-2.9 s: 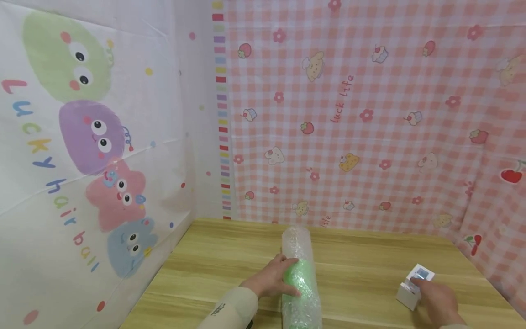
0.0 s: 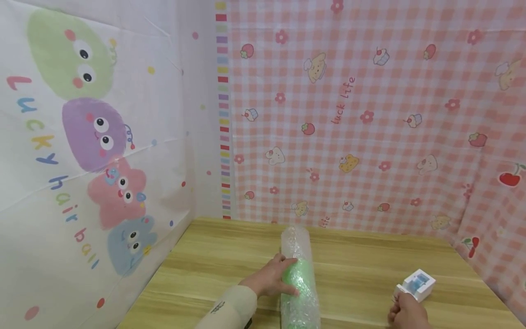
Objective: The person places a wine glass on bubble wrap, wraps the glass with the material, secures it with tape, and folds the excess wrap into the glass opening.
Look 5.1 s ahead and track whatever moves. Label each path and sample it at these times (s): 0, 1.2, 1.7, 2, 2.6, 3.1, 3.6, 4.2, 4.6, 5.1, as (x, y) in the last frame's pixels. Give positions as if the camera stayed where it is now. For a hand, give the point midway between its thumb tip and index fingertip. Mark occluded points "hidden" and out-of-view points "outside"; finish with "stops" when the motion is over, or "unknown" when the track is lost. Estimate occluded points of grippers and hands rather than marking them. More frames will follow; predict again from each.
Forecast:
piece of clear tape: hidden (325, 275) (308, 270) (306, 270) hidden hidden hidden hidden hidden hidden
left hand: (296, 271) (305, 271) (306, 271) (307, 272) (308, 273) (308, 272) (307, 272) (301, 261) (301, 260) (293, 268)
right hand: (389, 292) (323, 270) (307, 268) (304, 269) (304, 271) (307, 274) stops

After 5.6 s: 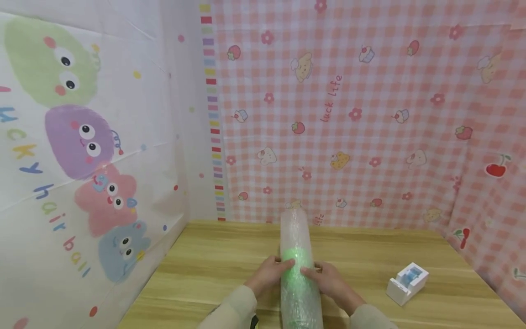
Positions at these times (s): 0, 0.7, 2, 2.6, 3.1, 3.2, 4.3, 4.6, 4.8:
green wine glass in bubble wrap: (298, 270) (297, 251) (300, 253) (300, 257) (303, 258) stops
left hand: (287, 256) (287, 239) (293, 230) (293, 227) (297, 233) (297, 234) (295, 231) (296, 232) (297, 235)
right hand: (302, 261) (302, 245) (300, 241) (303, 231) stops

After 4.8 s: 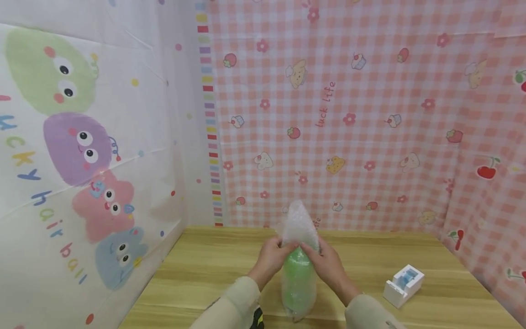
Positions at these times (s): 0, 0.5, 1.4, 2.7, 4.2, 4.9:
green wine glass in bubble wrap: (299, 265) (298, 266) (298, 271) (298, 275) stops
left hand: (294, 239) (281, 223) (291, 237) (290, 241) (291, 242) (288, 246)

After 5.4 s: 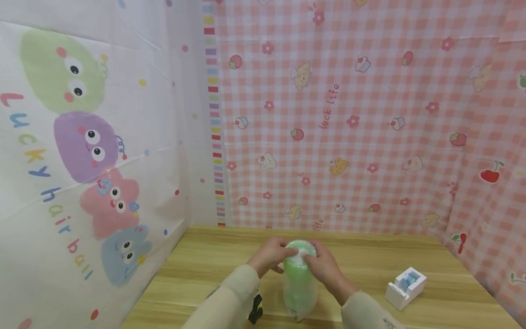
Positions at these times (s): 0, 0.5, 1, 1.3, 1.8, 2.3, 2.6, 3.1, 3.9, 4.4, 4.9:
left hand: (295, 248) (294, 252) (297, 255) (295, 256) (290, 256) (295, 254) (291, 253) (300, 254) (297, 255) (295, 245) (289, 238)
right hand: (303, 244) (301, 244) (304, 249) (302, 247) (302, 259) (307, 259) (304, 255) (309, 257) (308, 257) (302, 250) (305, 241)

